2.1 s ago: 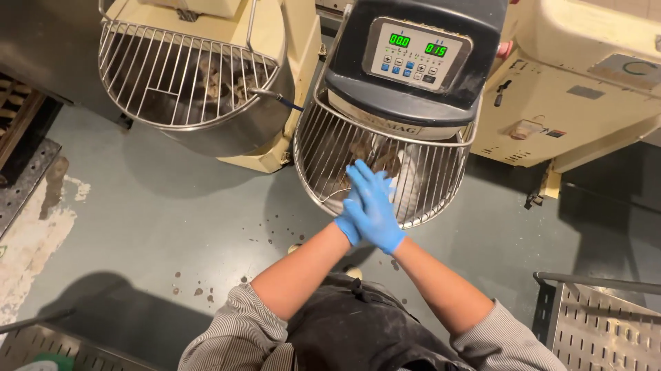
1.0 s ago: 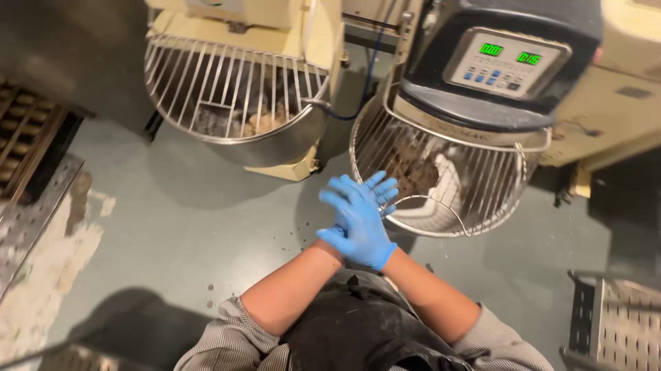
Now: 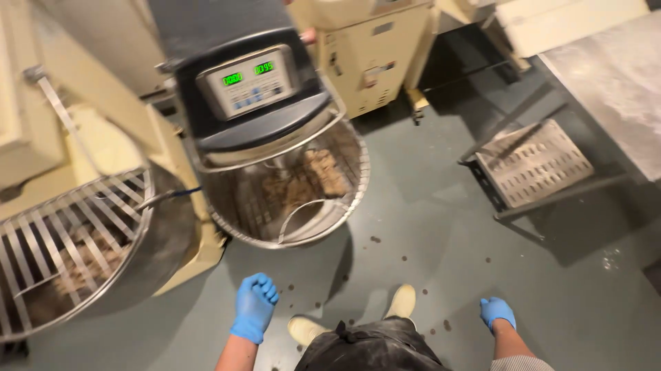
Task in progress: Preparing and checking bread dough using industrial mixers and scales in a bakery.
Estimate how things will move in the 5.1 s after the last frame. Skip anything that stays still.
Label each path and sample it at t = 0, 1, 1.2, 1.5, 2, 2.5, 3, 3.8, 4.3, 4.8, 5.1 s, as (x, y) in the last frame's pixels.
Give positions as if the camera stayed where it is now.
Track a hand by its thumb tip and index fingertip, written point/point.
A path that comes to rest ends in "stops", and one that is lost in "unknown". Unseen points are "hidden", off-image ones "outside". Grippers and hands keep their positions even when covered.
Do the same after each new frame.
left hand: (259, 278)/(260, 282) (384, 229)/(407, 218) (267, 306)/(283, 290) outside outside outside outside outside outside outside outside
right hand: (484, 301)/(485, 305) (435, 212)/(446, 216) (440, 218)/(445, 222) (445, 230)/(450, 234) (398, 225)/(407, 229) (375, 186)/(385, 184) (331, 169)/(336, 161) outside (131, 332)/(146, 315) outside outside

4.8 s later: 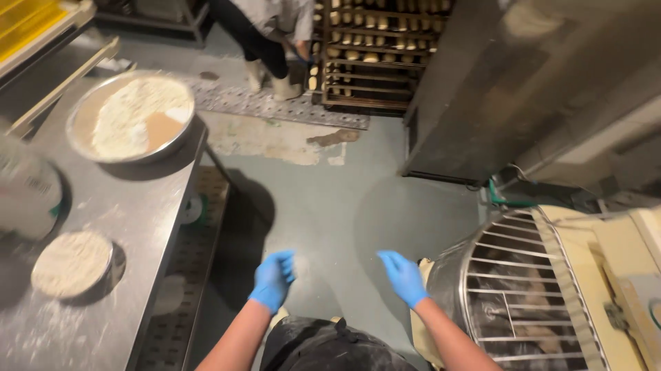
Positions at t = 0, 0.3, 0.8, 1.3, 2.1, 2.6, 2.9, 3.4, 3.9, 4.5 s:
small metal bowl of flour: (72, 265) (72, 265) (72, 265) (88, 269) (16, 305) stops
left hand: (281, 254)/(283, 256) (275, 217)/(298, 210) (78, 310)/(88, 308) (106, 286)/(113, 290) outside outside outside outside outside outside
right hand: (385, 262)/(381, 258) (274, 253)/(264, 226) (241, 206)/(248, 208) (163, 174)/(169, 178) (84, 152)/(85, 159) (122, 140)/(126, 145) (132, 134)/(136, 138) (137, 126)/(141, 130) (154, 124)/(158, 127) (120, 117)/(131, 125)

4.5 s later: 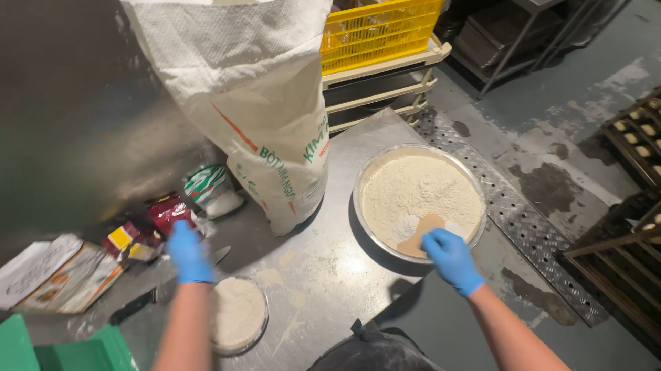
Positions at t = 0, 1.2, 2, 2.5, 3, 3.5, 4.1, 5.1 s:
left hand: (190, 226)/(194, 230) (310, 250)/(339, 230) outside outside outside outside outside outside
right hand: (422, 239)/(422, 251) (343, 271)/(336, 238) (265, 351)/(289, 344) outside outside outside unknown

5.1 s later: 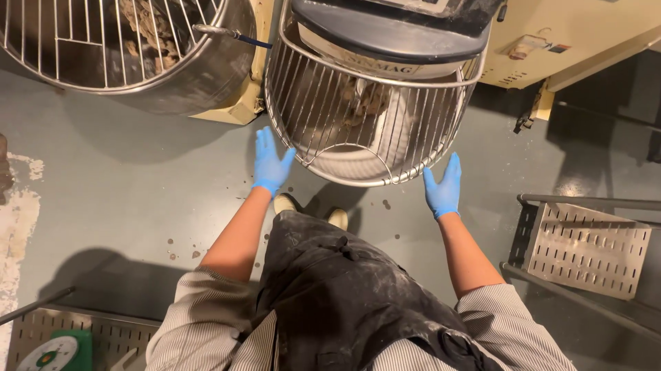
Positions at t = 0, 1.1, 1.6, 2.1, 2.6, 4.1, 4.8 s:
left hand: (293, 150)/(265, 129) (252, 208)/(231, 205) (244, 217)/(225, 216) (244, 215)/(225, 214) (244, 216)/(225, 215) (168, 220)/(178, 230) (168, 204)/(156, 205)
right hand: (423, 170)/(453, 155) (428, 223)/(434, 223) (435, 232)/(441, 232) (432, 228)/(439, 229) (431, 229)/(438, 229) (404, 220)/(408, 227) (387, 242)/(401, 242)

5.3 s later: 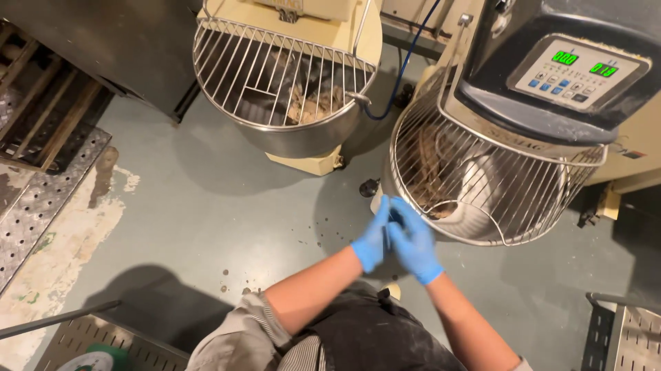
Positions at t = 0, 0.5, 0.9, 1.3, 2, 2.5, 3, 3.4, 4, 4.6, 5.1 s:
left hand: (384, 197)/(405, 202) (394, 214)/(413, 216) (373, 220)/(391, 232) (303, 217)/(323, 221) (258, 242)/(265, 249) (259, 264)/(256, 272) (266, 257)/(263, 265) (266, 256)/(262, 265) (276, 249)/(267, 255) (302, 260)/(290, 266) (318, 261)/(299, 258)
right hand: (403, 223)/(400, 207) (393, 237)/(397, 221) (362, 254)/(377, 241) (447, 276)/(448, 287) (463, 291)/(462, 297) (466, 308)/(466, 315) (468, 301)/(467, 308) (467, 308)/(466, 315) (466, 316)/(470, 325) (499, 320)/(502, 329) (523, 329)/(524, 337)

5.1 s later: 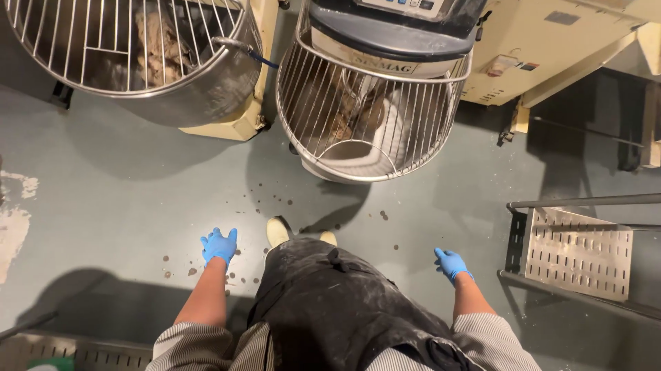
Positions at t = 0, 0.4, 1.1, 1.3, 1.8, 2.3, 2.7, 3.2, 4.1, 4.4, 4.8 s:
left hand: (234, 229)/(216, 231) (233, 237)/(214, 238) (233, 238)/(217, 241) (234, 237)/(218, 239) (233, 237)/(216, 240) (234, 238)/(218, 240) (234, 235)/(218, 238) (235, 237)/(218, 239) (232, 230)/(216, 231) (217, 240)/(202, 243) (161, 256)/(151, 262)
right hand: (435, 250)/(439, 256) (429, 242)/(433, 248) (433, 241)/(436, 247) (433, 241)/(436, 247) (435, 240)/(439, 245) (433, 241)/(436, 247) (432, 244)/(435, 250) (432, 243)/(434, 249) (421, 239)/(427, 244) (404, 232)/(412, 236) (355, 221)/(366, 224)

